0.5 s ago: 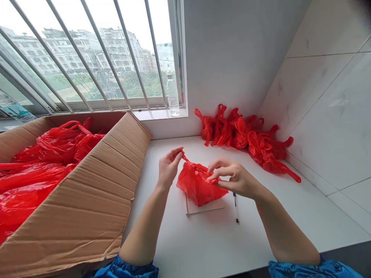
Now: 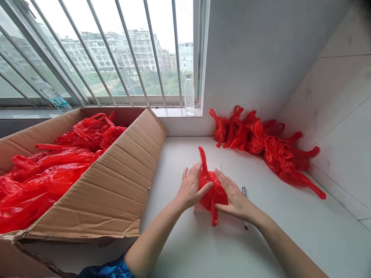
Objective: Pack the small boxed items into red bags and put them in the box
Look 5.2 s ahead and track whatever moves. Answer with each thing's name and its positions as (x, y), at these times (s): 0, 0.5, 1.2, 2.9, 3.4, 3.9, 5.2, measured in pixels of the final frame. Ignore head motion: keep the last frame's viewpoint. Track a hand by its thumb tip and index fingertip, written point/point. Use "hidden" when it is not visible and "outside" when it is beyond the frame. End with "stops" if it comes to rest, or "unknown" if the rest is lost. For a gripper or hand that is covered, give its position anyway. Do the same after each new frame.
red plastic bag: (282, 162) (282, 162) (282, 162) (282, 162) (282, 162) (270, 159) (204, 181)
left hand: (210, 182)/(203, 163) (214, 191)/(210, 175) (215, 192)/(211, 179) unknown
right hand: (216, 202)/(216, 172) (211, 199)/(211, 177) (213, 199)/(209, 185) (208, 200)/(203, 203) (254, 170)/(253, 164) (274, 163)/(272, 165) (225, 178)/(224, 182)

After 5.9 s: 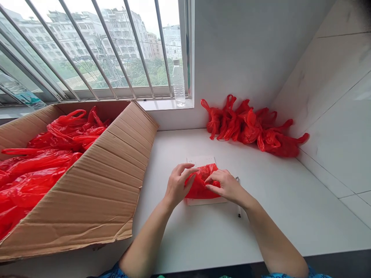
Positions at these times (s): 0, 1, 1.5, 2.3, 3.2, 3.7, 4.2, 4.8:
red plastic bag: (201, 183) (203, 183) (204, 180) (212, 178) (209, 185) (208, 182) (211, 179) (211, 179)
left hand: (195, 177)/(200, 173) (190, 174)/(191, 163) (173, 174)/(177, 179) (188, 183)/(189, 183) (190, 194)/(192, 178) (185, 174)/(191, 173) (184, 172)/(191, 169) (197, 178)/(200, 172)
right hand: (207, 185)/(206, 187) (217, 177)/(215, 166) (234, 173)/(233, 168) (220, 174)/(216, 170) unknown

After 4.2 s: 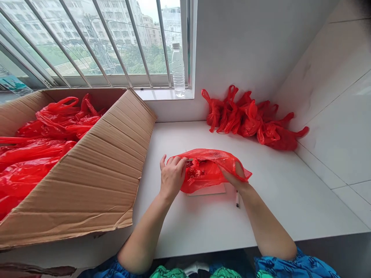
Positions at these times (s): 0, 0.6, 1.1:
left hand: (183, 164)/(189, 161) (196, 169)/(199, 164) (196, 169)/(198, 172)
right hand: (225, 160)/(216, 157) (204, 174)/(198, 163) (204, 171)/(202, 173)

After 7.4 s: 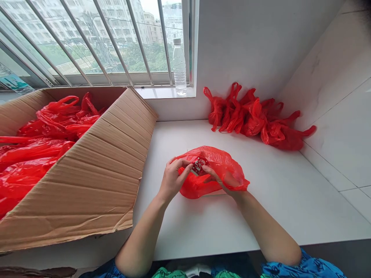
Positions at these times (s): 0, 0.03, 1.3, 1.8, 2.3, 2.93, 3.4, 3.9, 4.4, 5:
red plastic bag: (212, 171) (212, 171) (212, 170) (213, 171) (211, 172) (208, 170) (211, 166) (214, 178) (208, 181) (203, 181)
small red patterned packet: (198, 166) (199, 165) (198, 174) (200, 176) (203, 169) (202, 170) hidden hidden hidden hidden
left hand: (192, 166)/(193, 170) (193, 166)/(193, 170) (196, 169)/(195, 170) (194, 167)/(192, 175) (186, 166)/(189, 165) (201, 191)/(192, 189) (164, 139)/(161, 139) (210, 137)/(218, 129) (204, 148)/(197, 131) (197, 146)/(197, 138)

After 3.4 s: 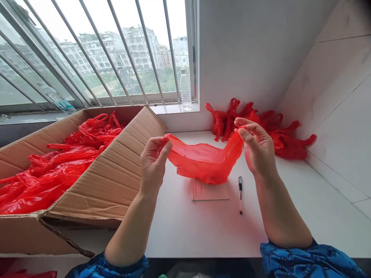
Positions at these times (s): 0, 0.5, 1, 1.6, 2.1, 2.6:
red plastic bag: (204, 162) (206, 172) (204, 178) (202, 180) (197, 177) (201, 183)
left hand: (170, 143)/(168, 143) (204, 141)/(211, 135) (202, 151)/(198, 139) (197, 150)/(198, 144) (183, 155)/(183, 153) (184, 169)/(181, 162)
right hand: (241, 131)/(239, 133) (205, 146)/(208, 132) (208, 141)/(201, 144) (206, 156)/(201, 158) (226, 173)/(232, 175) (223, 180)/(219, 163)

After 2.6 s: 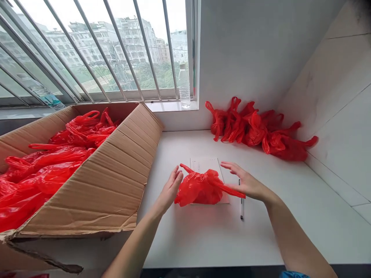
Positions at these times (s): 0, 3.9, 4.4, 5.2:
red plastic bag: (293, 149) (293, 149) (284, 142) (218, 170)
left hand: (183, 173)/(179, 164) (174, 210)/(178, 203) (188, 188)/(191, 193) (181, 177)/(185, 174)
right hand: (225, 185)/(220, 166) (218, 187)/(214, 188) (283, 143)/(290, 135) (231, 162)/(224, 156)

